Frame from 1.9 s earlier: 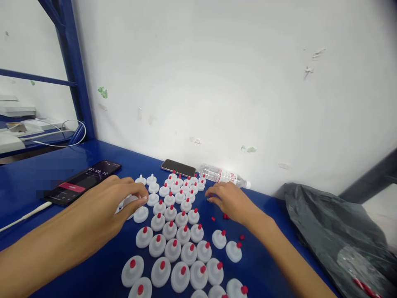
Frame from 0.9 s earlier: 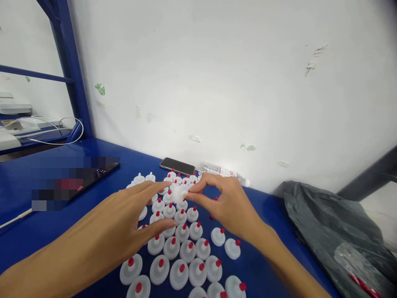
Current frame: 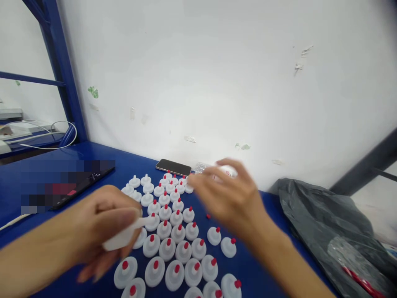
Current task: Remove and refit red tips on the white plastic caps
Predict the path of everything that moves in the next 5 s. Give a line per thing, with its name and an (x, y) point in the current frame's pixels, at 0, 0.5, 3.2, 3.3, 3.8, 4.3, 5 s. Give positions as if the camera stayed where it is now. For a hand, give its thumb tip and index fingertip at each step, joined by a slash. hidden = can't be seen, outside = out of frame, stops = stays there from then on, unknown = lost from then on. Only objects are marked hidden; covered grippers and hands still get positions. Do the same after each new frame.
white plastic cap: (122, 236) (112, 190) (85, 214) stops
white plastic cap: (189, 215) (189, 215) (110, 209) (105, 216) (103, 245) hidden hidden
white plastic cap: (178, 205) (178, 205) (178, 205) (178, 205) (177, 206) (157, 205) (158, 211)
small red tip: (190, 209) (190, 209) (203, 200) hidden hidden hidden hidden
small red tip: (179, 200) (179, 200) (179, 200) (179, 200) (180, 201) (169, 201) hidden
left hand: (141, 197)/(121, 243) (127, 182)/(123, 187) (128, 202)/(127, 213) (121, 210)/(120, 221) (104, 240)/(105, 241) (162, 216)/(163, 194) unknown
right hand: (206, 176)/(195, 180) (209, 196)/(204, 197) (203, 201)/(222, 213) (202, 199)/(222, 211) (183, 203)/(179, 201) (168, 201)/(175, 204) (185, 197)/(183, 210)

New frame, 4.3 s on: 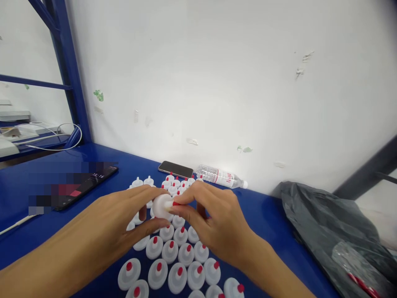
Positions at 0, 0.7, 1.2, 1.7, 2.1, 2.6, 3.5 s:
white plastic cap: (163, 207) (162, 213) (113, 232) (98, 182) (103, 193) (105, 201) hidden
white plastic cap: (177, 198) (177, 198) (177, 198) (177, 198) (177, 198) (186, 204) (164, 210)
right hand: (173, 203)/(180, 207) (189, 199)/(187, 212) (204, 185)/(196, 188) (201, 203)/(193, 204) (196, 198)/(180, 189) (195, 202)/(182, 200) (178, 196)/(179, 199)

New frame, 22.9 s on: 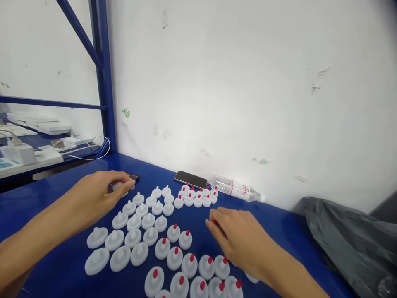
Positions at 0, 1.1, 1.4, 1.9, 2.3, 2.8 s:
white plastic cap: (207, 267) (207, 264) (195, 243) (188, 268) (123, 185) (119, 198)
small red tip: (210, 260) hidden hidden hidden (215, 220) hidden
right hand: (212, 217)/(219, 232) (203, 247)/(219, 260) (202, 224)/(217, 250) (197, 257)/(205, 285) (219, 220)/(229, 235) (208, 225)/(221, 237)

